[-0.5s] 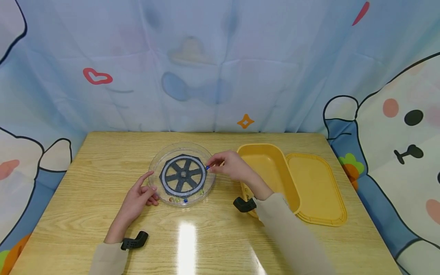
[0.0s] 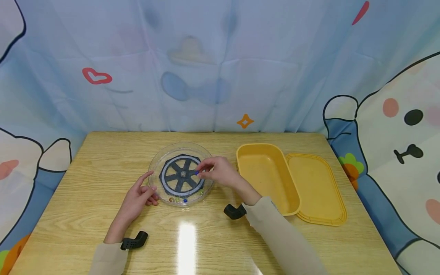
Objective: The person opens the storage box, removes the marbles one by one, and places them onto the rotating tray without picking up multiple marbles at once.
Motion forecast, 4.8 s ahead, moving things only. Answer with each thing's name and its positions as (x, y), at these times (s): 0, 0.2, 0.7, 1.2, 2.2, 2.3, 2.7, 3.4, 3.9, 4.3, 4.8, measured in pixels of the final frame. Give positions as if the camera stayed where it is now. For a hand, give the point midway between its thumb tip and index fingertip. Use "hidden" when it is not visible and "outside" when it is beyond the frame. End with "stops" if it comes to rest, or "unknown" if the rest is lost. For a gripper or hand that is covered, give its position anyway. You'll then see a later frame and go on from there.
blue glass marble: (197, 173) (192, 198) stops
yellow-streaked glass marble: (246, 190) (246, 190) (246, 190) (246, 190) (247, 191) (247, 190) (247, 185) (251, 163) (238, 156) (216, 160) (199, 169)
right hand: (210, 172) (212, 171) (236, 162) (260, 171) (258, 188) (258, 187) (258, 183) (261, 163) (249, 156) (228, 160) (212, 169)

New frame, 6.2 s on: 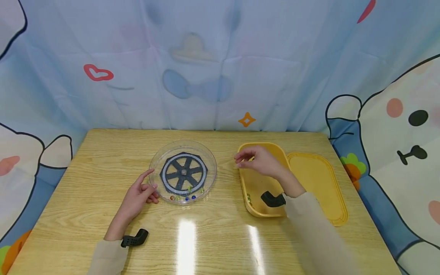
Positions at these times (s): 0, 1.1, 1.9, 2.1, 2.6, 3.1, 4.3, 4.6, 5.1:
green-streaked glass marble: (248, 196) (248, 196) (249, 193) (249, 192) (249, 187) (253, 173) (208, 168) (201, 171) (194, 190)
right hand: (247, 162) (260, 190) (260, 192) (260, 192) (261, 185) (263, 171) (220, 167) (213, 171) (218, 167)

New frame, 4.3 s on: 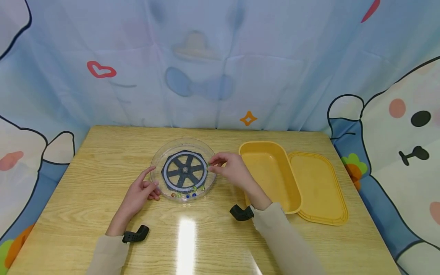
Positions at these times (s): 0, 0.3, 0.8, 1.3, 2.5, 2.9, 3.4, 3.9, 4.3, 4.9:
green-streaked glass marble: (209, 166) (202, 169) (195, 188) hidden hidden hidden hidden hidden hidden hidden
green-streaked glass marble: (250, 198) (250, 198) (250, 198) (250, 198) (250, 198) (249, 197) (250, 190) (251, 174) (245, 163) (214, 161)
right hand: (221, 165) (214, 169) (220, 165) (247, 160) (261, 194) (260, 196) (261, 189) (262, 174) (255, 163) (226, 160)

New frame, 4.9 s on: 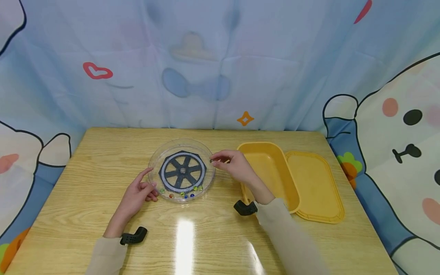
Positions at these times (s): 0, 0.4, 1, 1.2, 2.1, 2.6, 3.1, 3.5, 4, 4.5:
green-streaked glass marble: (212, 161) (200, 167) (197, 171) hidden hidden hidden hidden hidden hidden hidden
amber glass marble: (249, 201) (249, 201) (249, 201) (249, 201) (249, 201) (249, 201) (250, 202) (250, 201) (249, 194) (249, 182)
right hand: (224, 161) (212, 167) (210, 171) (213, 168) (258, 175) (262, 198) (262, 200) (262, 200) (261, 194) (260, 181)

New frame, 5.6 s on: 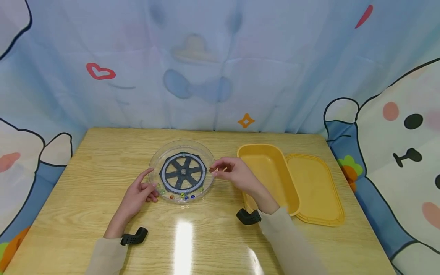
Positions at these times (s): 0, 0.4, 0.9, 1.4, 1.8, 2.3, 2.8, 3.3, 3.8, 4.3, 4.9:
amber glass marble: (211, 170) (201, 173) (199, 180) (186, 191) (186, 191) (186, 191) (186, 191) hidden hidden hidden hidden
dark amber glass marble: hidden hidden hidden hidden hidden hidden hidden (245, 187) (249, 185) (251, 180) (247, 169)
right hand: (224, 170) (213, 173) (212, 175) (223, 167) (247, 164) (264, 196) (261, 200) (257, 187) (260, 184) (263, 179) (260, 166)

